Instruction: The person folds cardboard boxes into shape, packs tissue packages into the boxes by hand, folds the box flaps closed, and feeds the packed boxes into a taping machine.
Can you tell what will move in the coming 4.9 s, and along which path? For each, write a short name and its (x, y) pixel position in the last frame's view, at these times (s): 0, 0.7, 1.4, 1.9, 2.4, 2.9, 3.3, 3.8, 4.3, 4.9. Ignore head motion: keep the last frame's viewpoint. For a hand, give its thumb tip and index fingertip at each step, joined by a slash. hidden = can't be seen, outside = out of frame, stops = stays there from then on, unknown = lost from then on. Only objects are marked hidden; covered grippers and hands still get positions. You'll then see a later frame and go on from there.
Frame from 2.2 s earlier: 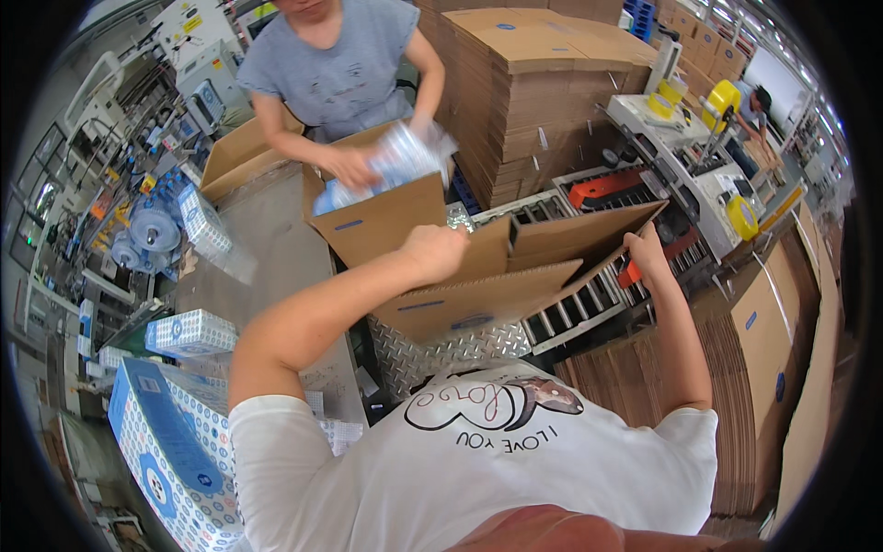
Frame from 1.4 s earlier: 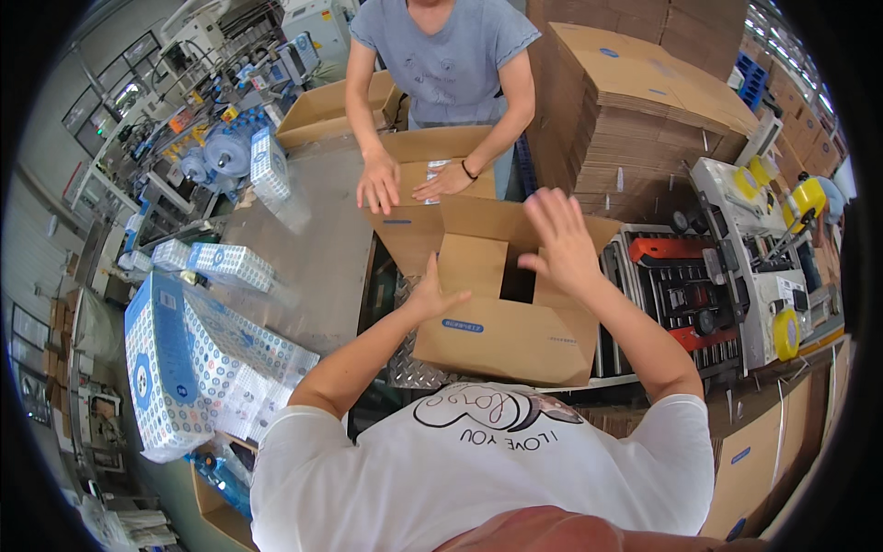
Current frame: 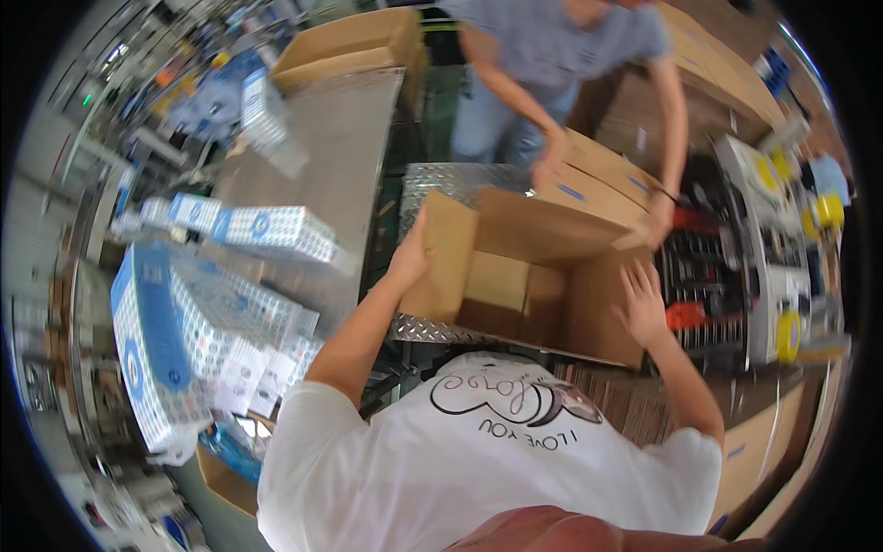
brown cardboard box: (531, 283) (454, 273) (461, 265) stops
blue and white tissue package: (152, 345) (152, 345) (161, 348) (147, 263) (328, 228) (327, 202) (357, 150) (320, 164) (297, 158) (297, 158)
blue and white tissue package: (276, 232) (276, 232) (277, 240) (297, 156) (560, 135) (569, 172) (673, 139) (592, 137) (549, 137) (455, 197)
blue and white tissue package: hidden (203, 216) (203, 216) (203, 216) (203, 216) (203, 216) (203, 216) (203, 216) (337, 252) (477, 312)
left hand: (435, 257)/(430, 215) (410, 271)/(396, 263) (139, 371)/(162, 358) (132, 260)/(118, 242) (333, 219)/(304, 199) (325, 222)/(347, 199) (316, 169)/(311, 132) (350, 180)/(338, 144) (346, 241)/(331, 204) (483, 319)/(493, 297)
right hand: (615, 309)/(620, 269) (520, 306)/(537, 273) (306, 253)/(282, 213) (335, 140)/(326, 91) (617, 175)/(597, 161) (628, 211)/(608, 196) (744, 202)/(729, 175) (644, 197)/(626, 179) (604, 179)/(598, 152) (531, 230)/(537, 171)

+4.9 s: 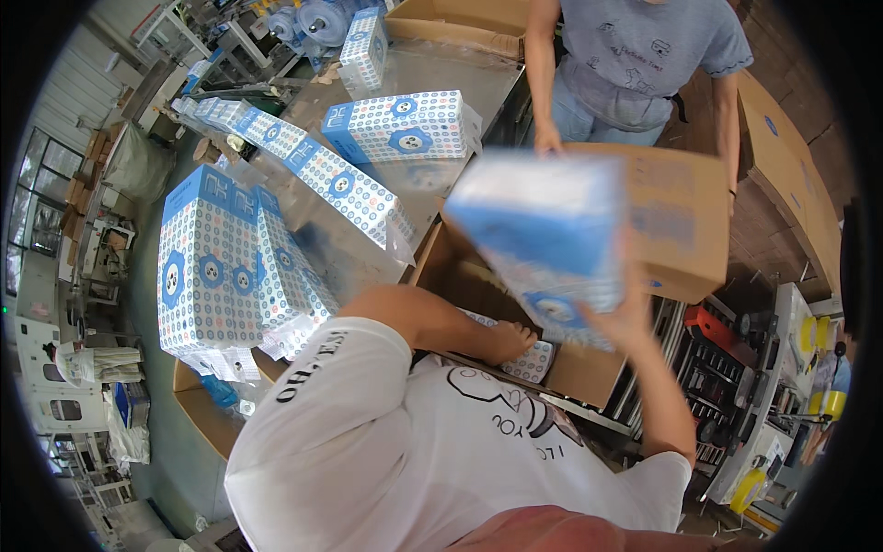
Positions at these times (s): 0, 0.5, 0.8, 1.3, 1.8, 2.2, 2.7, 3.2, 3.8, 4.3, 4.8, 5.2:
blue and white tissue package: (545, 241) (500, 297) (499, 296) hidden hidden hidden (494, 296) hidden hidden hidden hidden hidden
blue and white tissue package: (508, 348) (453, 318) (453, 318) (453, 318) (453, 318) (453, 318) hidden hidden hidden hidden hidden hidden
blue and white tissue package: (348, 190) (348, 190) (350, 194) (115, 156) (128, 188) (402, 178) (488, 336) (479, 339) stops
blue and white tissue package: (273, 134) (273, 134) (273, 134) (289, 182) (331, 211) (639, 252) (520, 274) (514, 285) hidden hidden hidden hidden
small clear plastic hook: hidden hidden hidden hidden hidden hidden hidden hidden hidden (280, 388) (386, 326) (524, 253)
left hand: (509, 351)/(527, 335) (383, 234)/(418, 178) (389, 217)/(407, 183) (78, 216)/(89, 186) (111, 240)/(122, 210) (421, 202)/(418, 114) (498, 364)/(509, 319) (373, 354)/(371, 341) (334, 418)/(327, 413) (258, 412)/(265, 407) (385, 355)/(396, 354) (290, 375)/(285, 370)
right hand: (597, 305)/(631, 252) (510, 314)/(485, 275) (509, 315)/(500, 273) (364, 186)/(361, 158) (384, 207)/(381, 146) (675, 177)/(712, 93) (540, 300)/(533, 261) (505, 272)/(496, 251) (349, 395)/(342, 391) (287, 394)/(292, 395) (389, 338)/(385, 330) (537, 255)/(536, 249)

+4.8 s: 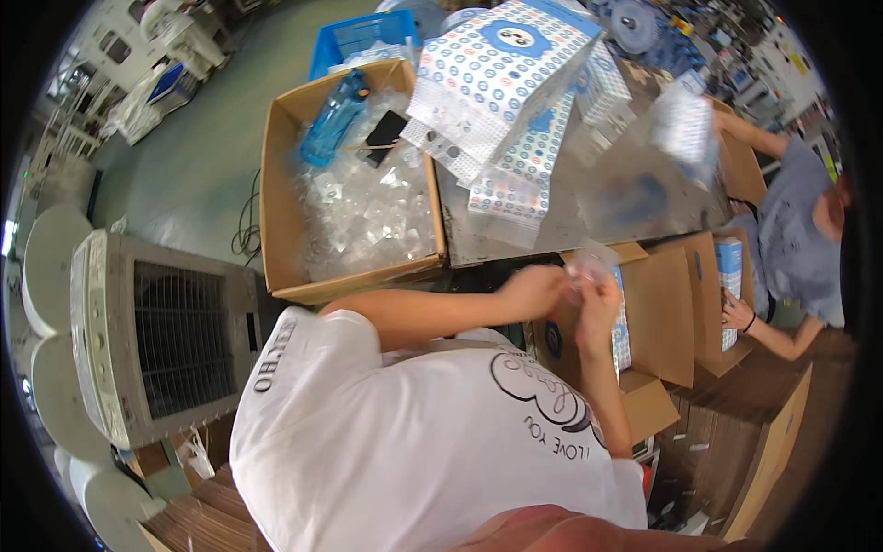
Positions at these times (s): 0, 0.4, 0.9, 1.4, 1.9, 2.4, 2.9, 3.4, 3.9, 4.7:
brown cardboard box: (614, 331) (614, 331) (614, 331) (614, 331) (614, 331) (614, 331) (614, 331) (614, 331) (614, 331) (616, 369)
blue and white tissue package: (600, 83) (600, 83) (600, 83) (600, 83) (632, 139) outside (448, 27) (756, 205) (608, 316) (599, 365)
blue and white tissue package: (504, 69) (504, 69) (504, 69) (504, 69) (504, 69) (504, 69) (561, 96) (766, 418) (681, 302) (631, 358)
small clear plastic hook: (590, 265) (639, 313) (647, 291) (641, 308) (634, 325) hidden hidden hidden hidden hidden
small clear plastic hook: hidden (405, 187) (378, 190) (616, 273) hidden hidden hidden hidden hidden hidden
left hand: (568, 283)/(566, 289) (412, 204)/(412, 196) (383, 197)/(380, 196) (606, 284)/(621, 264) (616, 159)/(640, 157) unknown
right hand: (583, 274)/(583, 266) (645, 322)/(647, 318) (645, 292)/(649, 279) (641, 315)/(642, 300) (645, 316)/(643, 310) (592, 74)/(613, 72) (603, 91)/(581, 93) (768, 469)/(770, 457) (672, 375)/(708, 355) (615, 465)/(610, 470)

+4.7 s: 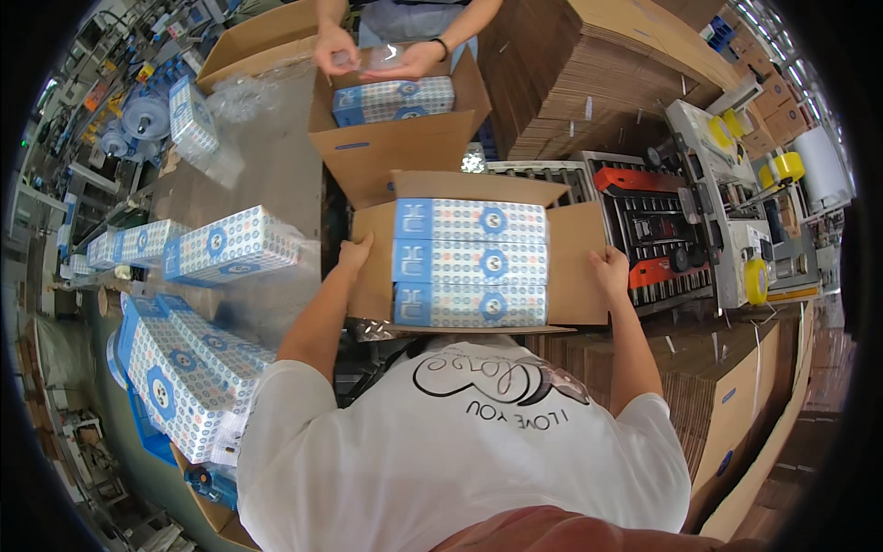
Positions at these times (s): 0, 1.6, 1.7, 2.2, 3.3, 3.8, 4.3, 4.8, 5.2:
brown cardboard box: (472, 262) (648, 218) (661, 223) (689, 240) hidden hidden hidden hidden hidden
brown cardboard box: hidden (717, 442) (717, 442) (724, 447) (527, 250) (509, 234) (461, 225) (472, 231) (423, 243)
left hand: (381, 232)/(366, 226) (611, 210)/(583, 181) (620, 210)/(591, 184) (532, 305)/(525, 267) (487, 258)/(480, 239) (423, 164)/(405, 173) (345, 185)/(348, 166) (414, 220)/(369, 177) (354, 193)/(357, 166)
right hand: (590, 258)/(595, 262) (640, 214)/(656, 205) (627, 224)/(641, 214) (693, 407)/(721, 388) (638, 245)/(675, 259) (618, 269)/(611, 218) (531, 267)/(524, 220) (498, 256)/(499, 214) (516, 251)/(501, 249)

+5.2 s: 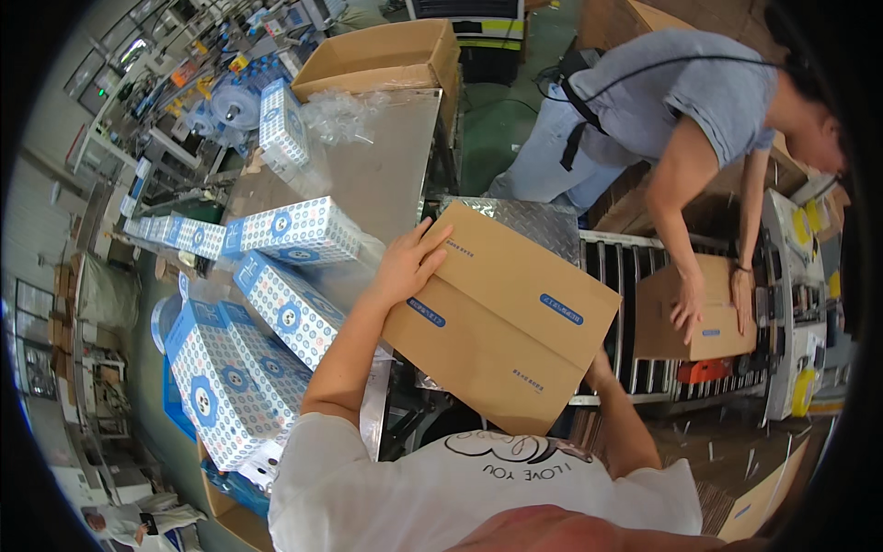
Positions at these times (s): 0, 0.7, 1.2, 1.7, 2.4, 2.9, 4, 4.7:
brown cardboard box: (499, 315) (578, 324) (554, 335) (490, 313) (502, 332) stops
blue and white tissue package: (290, 310) (290, 310) (290, 310) (290, 310) (377, 280) (506, 376) hidden hidden
blue and white tissue package: (292, 232) (292, 232) (292, 232) (292, 232) (293, 141) (509, 322) hidden (488, 341)
blue and white tissue package: (197, 237) (197, 237) (197, 237) (197, 237) (197, 237) (197, 237) (108, 284) (495, 380)
blue and white tissue package: hidden hidden hidden (158, 263) (158, 263) (158, 263) (306, 268) (501, 301)
left hand: (439, 257)/(445, 229) (447, 279)/(475, 282) (441, 317)/(439, 312) (353, 325)/(376, 300) (403, 309)/(376, 245) (492, 385)/(499, 353) (115, 312)/(125, 284) (493, 402)/(514, 361)
right hand: (589, 331)/(575, 325) (699, 327)/(687, 295) (647, 322)/(655, 273) (547, 335)/(562, 294) (403, 143)/(368, 74) (500, 341)/(479, 304) (300, 259)/(288, 209) (534, 319)/(508, 296)

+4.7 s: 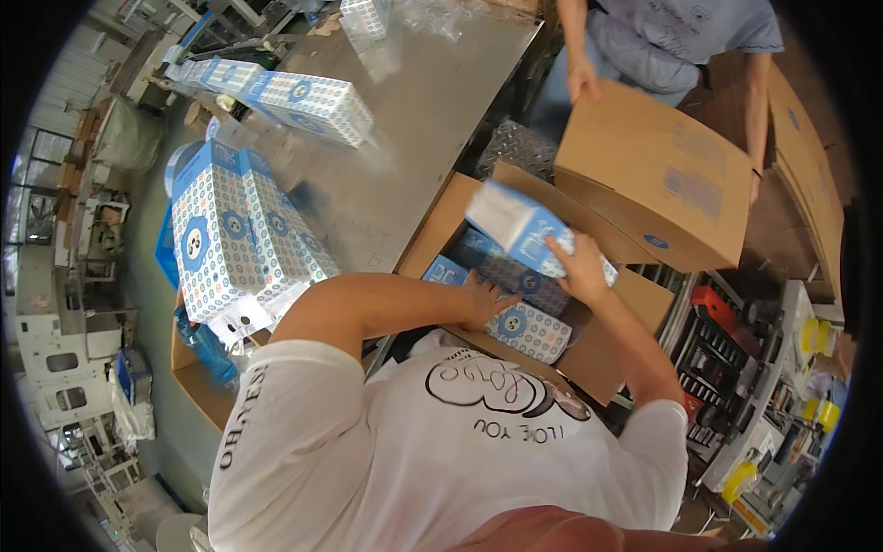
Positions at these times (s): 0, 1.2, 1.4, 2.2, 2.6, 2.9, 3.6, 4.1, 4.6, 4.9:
blue and white tissue package: (538, 235) hidden hidden hidden (508, 255) stops
blue and white tissue package: (210, 241) (210, 241) (210, 241) (210, 241) (210, 241) (210, 241) (220, 227) (326, 169) (368, 100) (705, 100)
blue and white tissue package: (269, 228) (269, 228) (269, 228) (269, 228) (269, 228) (269, 228) (282, 217) (371, 124) (379, 179) (571, 226)
small clear plastic hook: hidden hidden hidden (373, 326) (491, 285) (523, 250) hidden hidden hidden hidden
small clear plastic hook: hidden (249, 333) (240, 320) (257, 333) (268, 341) (417, 265) hidden hidden hidden hidden
left hand: (486, 331)/(520, 299) (255, 335)/(239, 328) (246, 321)/(234, 312) (254, 284)/(249, 275) (251, 339)/(266, 330) (390, 261)/(416, 245) (203, 239)/(226, 237) (332, 221)/(344, 211) (360, 196)/(381, 151) (482, 246)/(497, 178)
right hand: (558, 267)/(545, 233) (297, 295)/(284, 282) (284, 298)/(284, 291) (369, 309)/(365, 313) (487, 262)/(477, 268) (531, 240)/(522, 226) (273, 196)/(281, 197) (355, 136)/(340, 84) (392, 110)/(376, 50) (724, 159)/(781, 118)

